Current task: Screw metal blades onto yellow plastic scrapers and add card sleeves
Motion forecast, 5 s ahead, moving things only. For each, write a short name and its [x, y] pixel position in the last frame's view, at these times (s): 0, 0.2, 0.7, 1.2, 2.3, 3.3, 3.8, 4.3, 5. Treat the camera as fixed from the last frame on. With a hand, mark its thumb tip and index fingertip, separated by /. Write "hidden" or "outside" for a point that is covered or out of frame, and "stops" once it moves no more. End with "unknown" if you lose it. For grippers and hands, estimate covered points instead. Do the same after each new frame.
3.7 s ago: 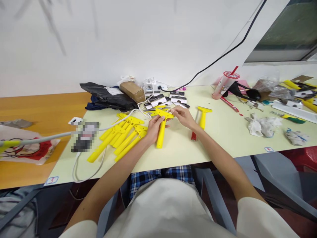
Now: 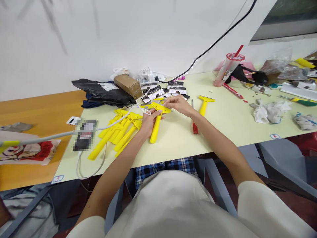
yellow plastic scraper: [158, 122] [157, 121] [157, 121] [155, 119] [155, 119] [154, 118] [155, 119] [155, 119] [150, 117]
left hand: [163, 111]/[162, 109] [163, 111]/[161, 109] [163, 111]/[162, 109] [159, 108]/[159, 106] [158, 108]/[157, 107] [157, 108]/[155, 107] [159, 108]/[158, 107] [160, 108]/[159, 107] [150, 104]/[147, 106]
right hand: [164, 105]/[165, 107] [164, 105]/[165, 107] [165, 105]/[166, 108] [167, 99]/[168, 101] [164, 101]/[163, 101] [164, 101]/[165, 102] [160, 107]/[161, 107] [161, 105]/[163, 105] [160, 117]/[159, 117]

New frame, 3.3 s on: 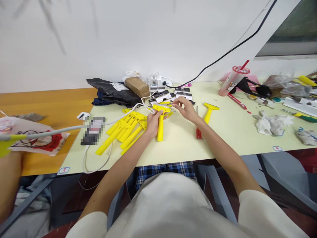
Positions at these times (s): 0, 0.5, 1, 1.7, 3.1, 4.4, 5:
yellow plastic scraper: [161, 120] [162, 122] [162, 122] [157, 119] [166, 126] [165, 127] [166, 128]
thin metal blade: [165, 106] [163, 105] [164, 106] hidden [170, 113] [171, 114] [172, 115]
left hand: [165, 111]/[162, 110] [167, 111]/[165, 110] [167, 112]/[166, 110] [159, 107]/[155, 109] [174, 116]/[173, 115] [173, 118]/[173, 117] [175, 119]/[175, 117]
right hand: [173, 105]/[173, 106] [168, 110]/[169, 111] [169, 108]/[170, 109] [166, 120]/[165, 120] [168, 111]/[167, 112] [168, 111]/[168, 112] [168, 114]/[170, 114]

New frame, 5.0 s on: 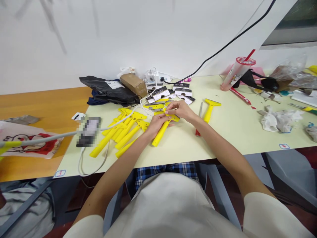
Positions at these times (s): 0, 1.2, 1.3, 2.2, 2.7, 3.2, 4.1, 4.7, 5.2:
yellow plastic scraper: [163, 128] [175, 111] [176, 111] [167, 119] stops
thin metal blade: [169, 114] hidden hidden [172, 100] [171, 103] [172, 102] [171, 100] stops
left hand: [173, 117]/[173, 115] [170, 119]/[180, 110] [170, 118]/[181, 110] [171, 110]/[165, 107] [172, 114]/[167, 111] [172, 113]/[166, 110] [169, 112]/[163, 109] stops
right hand: [166, 113]/[167, 112] [173, 105]/[179, 104] [174, 104]/[180, 103] [179, 95]/[178, 98] [174, 102]/[174, 103] [176, 99]/[177, 101] [178, 95]/[176, 94] [174, 101]/[173, 101] [174, 101]/[173, 101]

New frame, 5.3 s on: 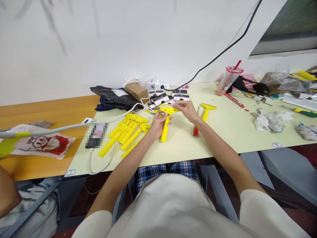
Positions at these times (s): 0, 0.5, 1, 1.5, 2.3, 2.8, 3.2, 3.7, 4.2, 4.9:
left hand: [169, 116]/[164, 113] [166, 113]/[161, 112] [166, 114]/[161, 112] [167, 114]/[161, 112] [166, 114]/[161, 112] [167, 114]/[161, 113] [166, 114]/[161, 113] [163, 111]/[158, 110] stops
right hand: [172, 105]/[172, 106] [176, 100]/[175, 100] [170, 107]/[170, 108] [169, 108]/[171, 108] [169, 109]/[172, 107] [170, 108]/[170, 105] [169, 109]/[171, 106] [172, 109]/[173, 108] [174, 113]/[173, 113] [173, 114]/[172, 114]

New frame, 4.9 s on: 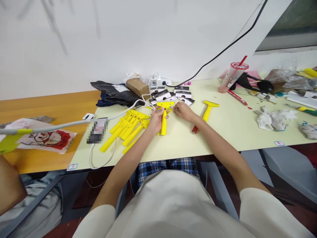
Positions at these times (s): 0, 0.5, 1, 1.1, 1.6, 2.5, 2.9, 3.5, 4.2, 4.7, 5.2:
yellow plastic scraper: [164, 116] [165, 117] [169, 121] [170, 121] [170, 122] [170, 123] [170, 124] [170, 122] [168, 121] stops
thin metal blade: hidden [170, 102] [170, 107] [170, 107] [170, 108] [172, 109] [172, 109] [173, 107] hidden hidden hidden
red-handled screwdriver: [199, 122] [199, 122] [199, 122] [199, 122] [199, 122] [199, 122] [199, 122] [199, 122] [197, 117] [185, 80] [187, 85]
left hand: [166, 109]/[161, 107] [166, 109]/[162, 108] [173, 111]/[167, 112] [173, 111]/[168, 112] [173, 112]/[168, 113] [176, 115]/[169, 113] [176, 116]/[169, 113] [175, 116]/[169, 113] [172, 114]/[167, 112] stops
right hand: [174, 110]/[174, 111] [177, 103]/[176, 104] [170, 106]/[169, 108] [169, 107]/[169, 108] [169, 109]/[171, 109] [171, 110]/[173, 111] [172, 110]/[174, 110] [174, 106]/[175, 107] [195, 129]/[185, 128] [186, 80]/[195, 57] [187, 81]/[194, 62]

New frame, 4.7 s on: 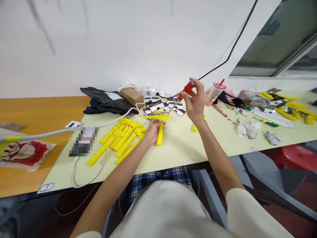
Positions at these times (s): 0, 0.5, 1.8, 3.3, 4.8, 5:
red-handled screwdriver: [181, 95] [182, 99] [183, 101] [172, 93] [174, 99] [173, 100]
right hand: [183, 96]/[190, 78] [183, 96]/[188, 81] [186, 99]/[190, 83] [171, 91]/[172, 80] [168, 99]/[170, 91] [169, 97]/[168, 91]

